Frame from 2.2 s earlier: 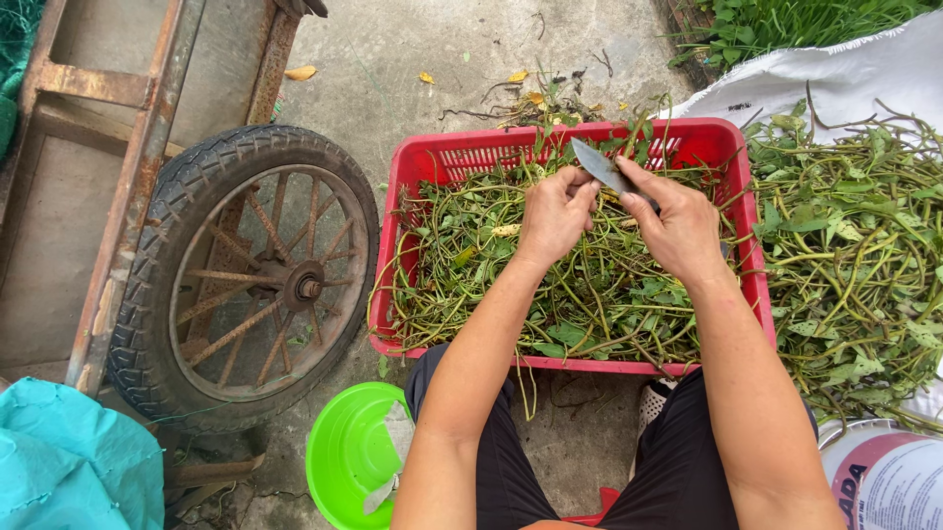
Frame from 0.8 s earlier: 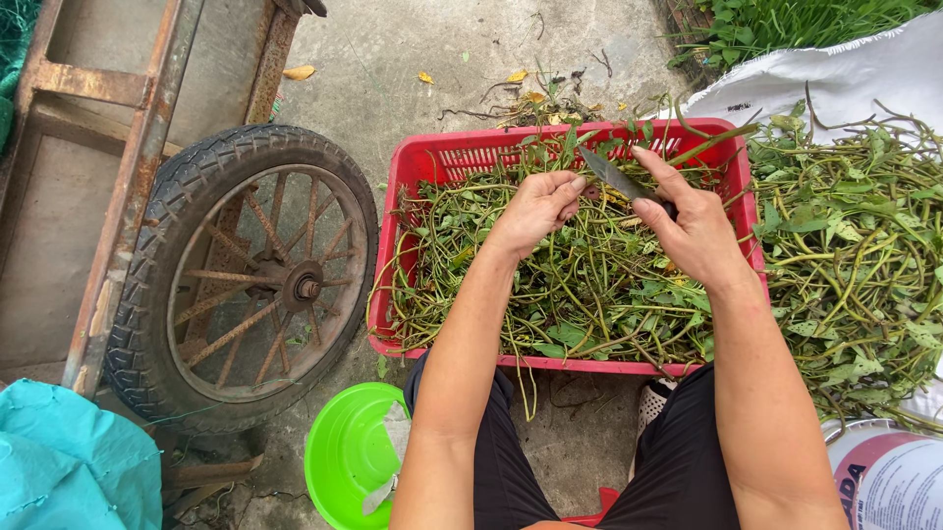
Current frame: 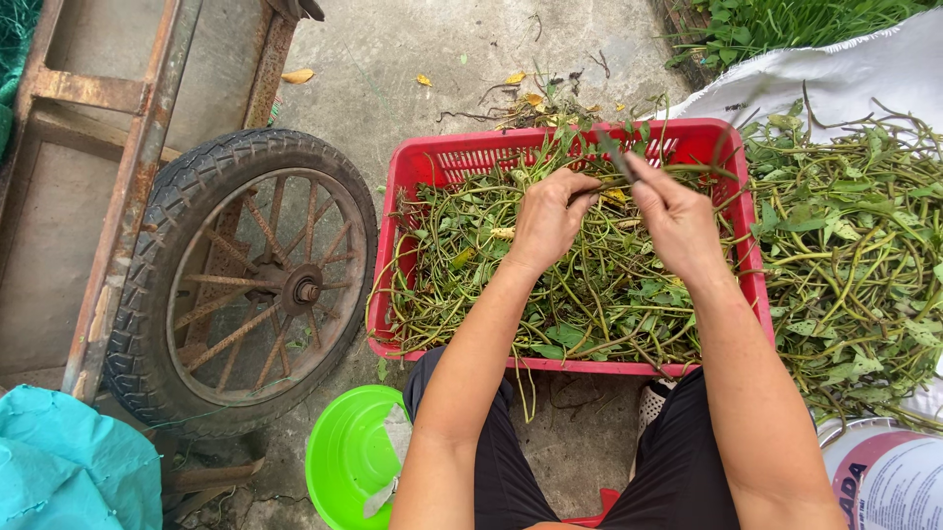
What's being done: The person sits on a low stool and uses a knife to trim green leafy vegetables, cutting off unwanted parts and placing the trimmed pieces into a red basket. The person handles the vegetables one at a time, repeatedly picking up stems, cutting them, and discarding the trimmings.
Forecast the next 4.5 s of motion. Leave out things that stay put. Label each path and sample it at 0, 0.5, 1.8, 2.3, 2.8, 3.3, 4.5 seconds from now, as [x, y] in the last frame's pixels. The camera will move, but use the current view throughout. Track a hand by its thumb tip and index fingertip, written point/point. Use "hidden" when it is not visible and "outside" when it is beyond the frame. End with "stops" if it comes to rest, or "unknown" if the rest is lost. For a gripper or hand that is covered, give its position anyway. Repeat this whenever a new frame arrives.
kitchen knife with black handle: [631, 174] [654, 165] [623, 197] [783, 136] [667, 184] [708, 179] [754, 132]
long branching green vine stem: [663, 171] [717, 175] [707, 207] hidden hidden hidden hidden
thin leafy sprig: hidden hidden hidden [583, 259] [604, 257] [627, 263] hidden
left hand: [594, 196]/[598, 181] [592, 211]/[588, 208] [589, 203]/[596, 206] [608, 209]/[612, 210] [615, 228]/[616, 226] [564, 208]/[568, 200] [593, 159]/[589, 153]
right hand: [635, 188]/[635, 151] [662, 177]/[676, 153] [636, 205]/[641, 186] [773, 151]/[848, 117] [637, 197]/[641, 201] [674, 190]/[679, 192] [782, 121]/[722, 101]

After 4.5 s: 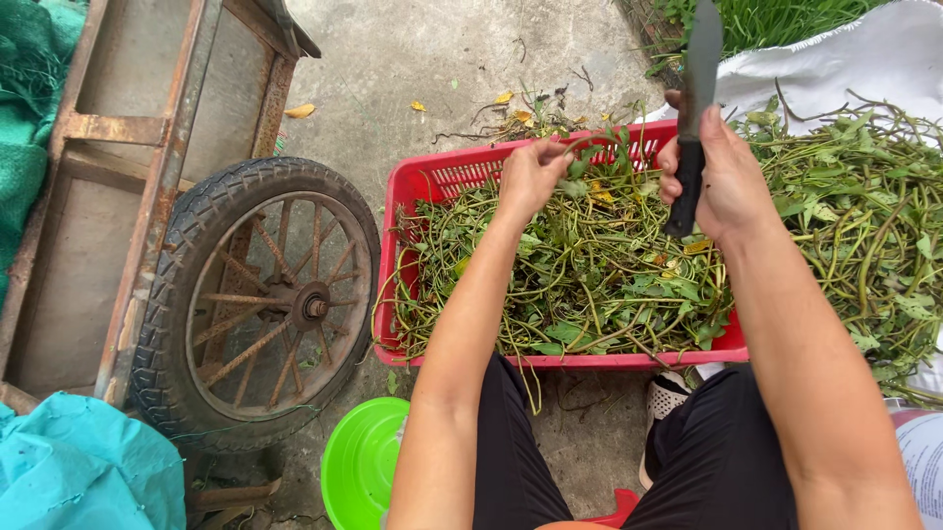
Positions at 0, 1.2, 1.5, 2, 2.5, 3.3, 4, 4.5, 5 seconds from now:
kitchen knife with black handle: [694, 115] [595, 175] [654, 143] [617, 164] [609, 159] [602, 181] [686, 123] [608, 154] [584, 169]
short green stem with leaves: [586, 143] [568, 162] [561, 170] [580, 171] [592, 163] [587, 184] hidden hidden hidden
thick green vine stem: hidden hidden hidden hidden hidden hidden [547, 157] [584, 118] [587, 129]
left hand: [568, 158]/[565, 153] [567, 173]/[565, 166] [552, 171]/[550, 165] [557, 189]/[556, 175] [544, 178]/[554, 172] [576, 187]/[583, 182] [560, 167]/[564, 163] [583, 170]/[587, 164] [582, 175]/[579, 170]
right hand: [712, 102]/[665, 92] [606, 169]/[584, 167] [653, 144]/[638, 148] [607, 163]/[603, 167] [613, 168]/[631, 151] [591, 189]/[598, 169] [686, 133]/[725, 92] [617, 176]/[621, 124] [585, 182]/[584, 150]

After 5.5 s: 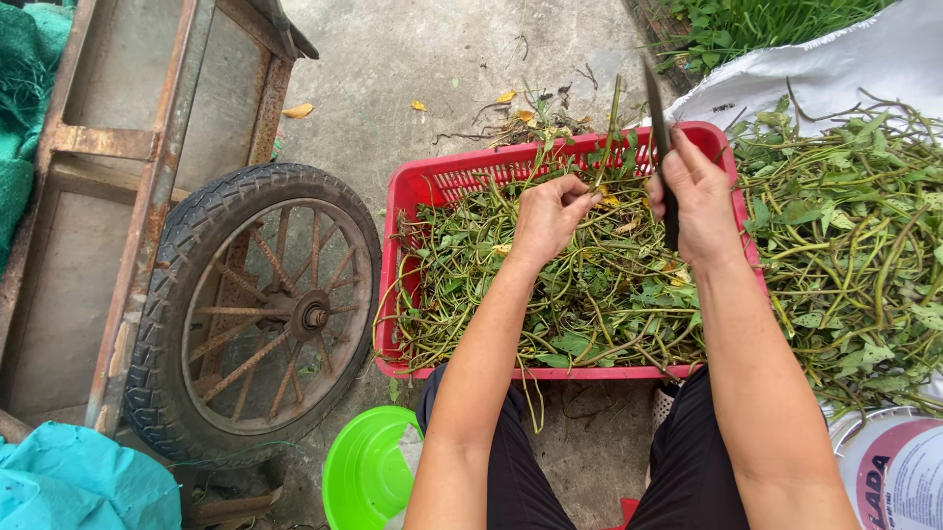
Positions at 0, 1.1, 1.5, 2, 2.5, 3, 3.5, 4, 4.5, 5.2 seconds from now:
kitchen knife with black handle: [663, 147] [720, 124] [614, 205] [607, 201] [612, 188] [774, 127] [606, 167] [617, 163] [610, 158] [628, 161]
thick green vine stem: [610, 144] [624, 167] [645, 176] [645, 153] [671, 175] hidden hidden hidden hidden hidden
long green-brown vine stem: hidden hidden hidden hidden hidden [613, 182] [597, 191] [586, 203] [582, 203] [602, 183]
left hand: [597, 197]/[588, 196] [606, 209]/[606, 214] [591, 207]/[601, 203] [578, 207]/[585, 200] [587, 194]/[595, 196] [605, 194]/[614, 203] [584, 179]/[602, 192] [584, 174]/[603, 185] [581, 172]/[597, 185] [591, 192]/[599, 186]
right hand: [668, 152]/[666, 124] [713, 133]/[712, 122] [620, 211]/[623, 175] [614, 216]/[619, 156] [619, 205]/[635, 166] [750, 138]/[835, 103] [614, 184]/[608, 152] [614, 178]/[613, 150] [615, 171]/[619, 139] [635, 176]/[639, 135]

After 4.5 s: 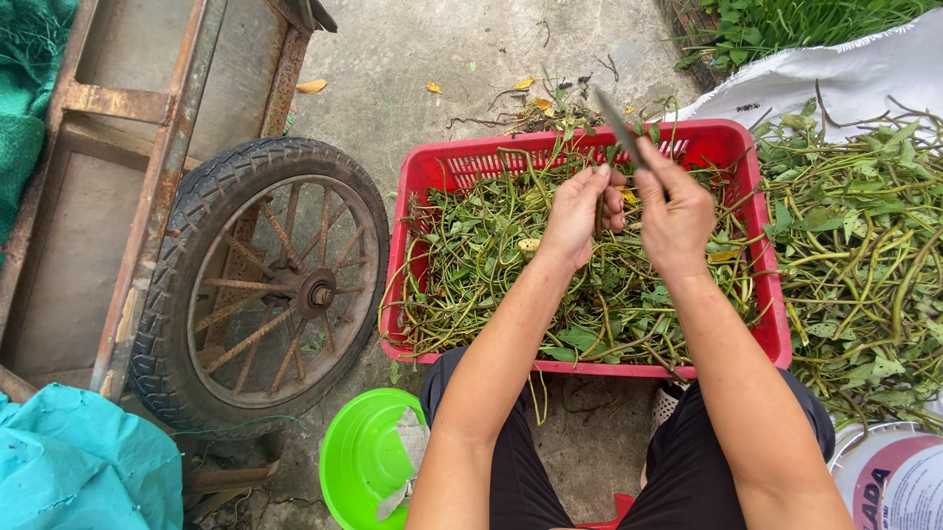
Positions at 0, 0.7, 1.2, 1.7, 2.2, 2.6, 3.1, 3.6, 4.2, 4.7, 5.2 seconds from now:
kitchen knife with black handle: [637, 156] [655, 160] [645, 182] [758, 127] [628, 184] [682, 151] [924, 119] [629, 194] [746, 130] [623, 193] [832, 146]
long green-brown vine stem: [601, 200] [623, 181] [636, 185] [654, 159] [636, 162] [681, 154] [652, 191] [608, 203] [599, 219] [617, 189] hidden
left hand: [603, 168]/[618, 183] [612, 190]/[619, 184] [624, 198]/[632, 191] [588, 186]/[595, 185] [601, 184]/[601, 177] [606, 193]/[607, 183] [613, 217]/[617, 222] [601, 190]/[614, 196] [615, 216]/[614, 219] [612, 195]/[614, 188] [578, 223]/[581, 219]
right hand: [640, 169]/[647, 137] [661, 176]/[667, 134] [654, 199]/[671, 135] [759, 136]/[750, 149] [630, 201]/[672, 124] [680, 161]/[699, 146] [904, 132]/[924, 143] [635, 199]/[648, 175] [743, 139]/[769, 141] [631, 197]/[638, 177] [842, 139]/[903, 130]

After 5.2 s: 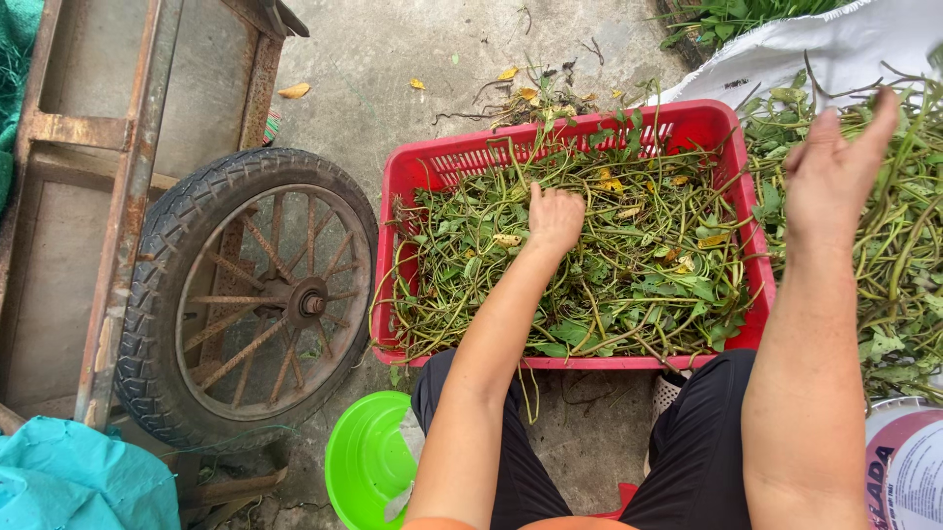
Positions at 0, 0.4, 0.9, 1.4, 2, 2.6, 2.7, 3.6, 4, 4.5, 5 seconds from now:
kitchen knife with black handle: [819, 118] [722, 126] [697, 136] [638, 161] [650, 155] [623, 165] [631, 154] [737, 108] [659, 165] [860, 97] [735, 114]
curved forked green vine stem: [519, 165] [601, 151] [589, 151] [606, 163] [576, 147] [564, 123] [556, 126] [660, 192] [632, 161] hidden hidden
left hand: [566, 212]/[569, 208] [579, 167]/[579, 161] [562, 187]/[564, 176] [589, 186]/[586, 175] [466, 141]/[471, 126] [497, 150]/[500, 134] [503, 150]/[505, 133] [618, 197]/[630, 184] [607, 162]/[603, 137] [598, 200]/[618, 188] [572, 150]/[568, 143]
right hand: [829, 110]/[895, 96] [723, 125]/[712, 110] [698, 138]/[684, 122] [641, 162]/[622, 175] [663, 160]/[666, 180] [627, 172]/[665, 113] [632, 170]/[682, 113] [737, 116]/[756, 118] [655, 175]/[652, 137] [859, 106]/outside [737, 126]/[735, 106]

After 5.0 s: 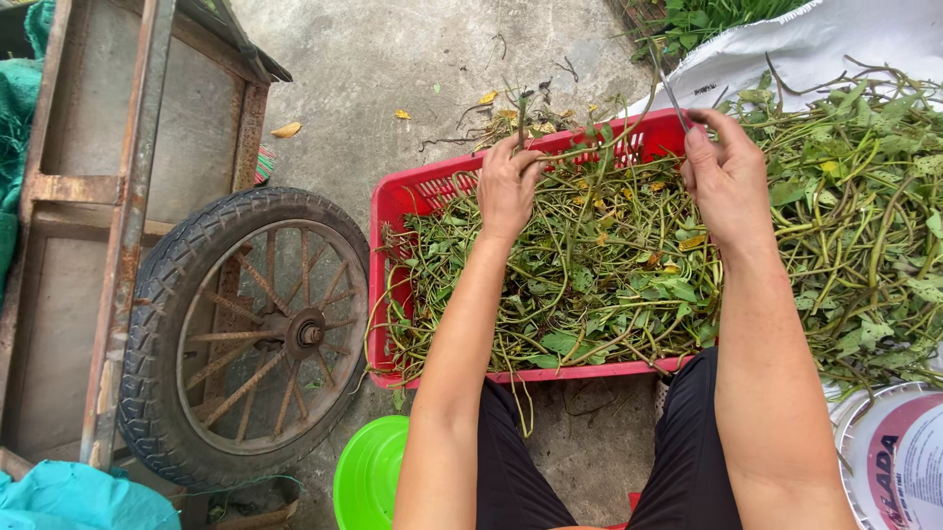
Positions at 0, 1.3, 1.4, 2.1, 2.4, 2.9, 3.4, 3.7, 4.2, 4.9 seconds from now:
kitchen knife with black handle: [684, 121] [580, 176] [594, 160] [602, 176] [750, 97] [591, 198] [604, 202] [594, 169] [577, 203] [630, 153]
hooked green vine stem: [597, 146] [590, 116] [591, 115] [658, 159] [786, 111] hidden hidden hidden hidden hidden
slender green vine stem: hidden hidden hidden hidden hidden [587, 210] [571, 195] [636, 171] [582, 197] [582, 177]
left hand: [543, 166]/[538, 159] [563, 195]/[559, 186] [561, 197]/[556, 189] [568, 209]/[560, 206] [576, 211]/[568, 210] [580, 216]/[571, 208] [548, 210]/[547, 198] [591, 216]/[591, 208] [578, 208]/[580, 196] [546, 197]/[548, 162]
right hand: [685, 133]/[685, 114] [590, 192]/[588, 163] [601, 177]/[601, 146] [606, 186]/[621, 164] [740, 112]/[785, 95] [595, 199]/[595, 207] [607, 195]/[601, 200] [606, 176]/[630, 165] [592, 205]/[588, 169] [637, 158]/[617, 155]

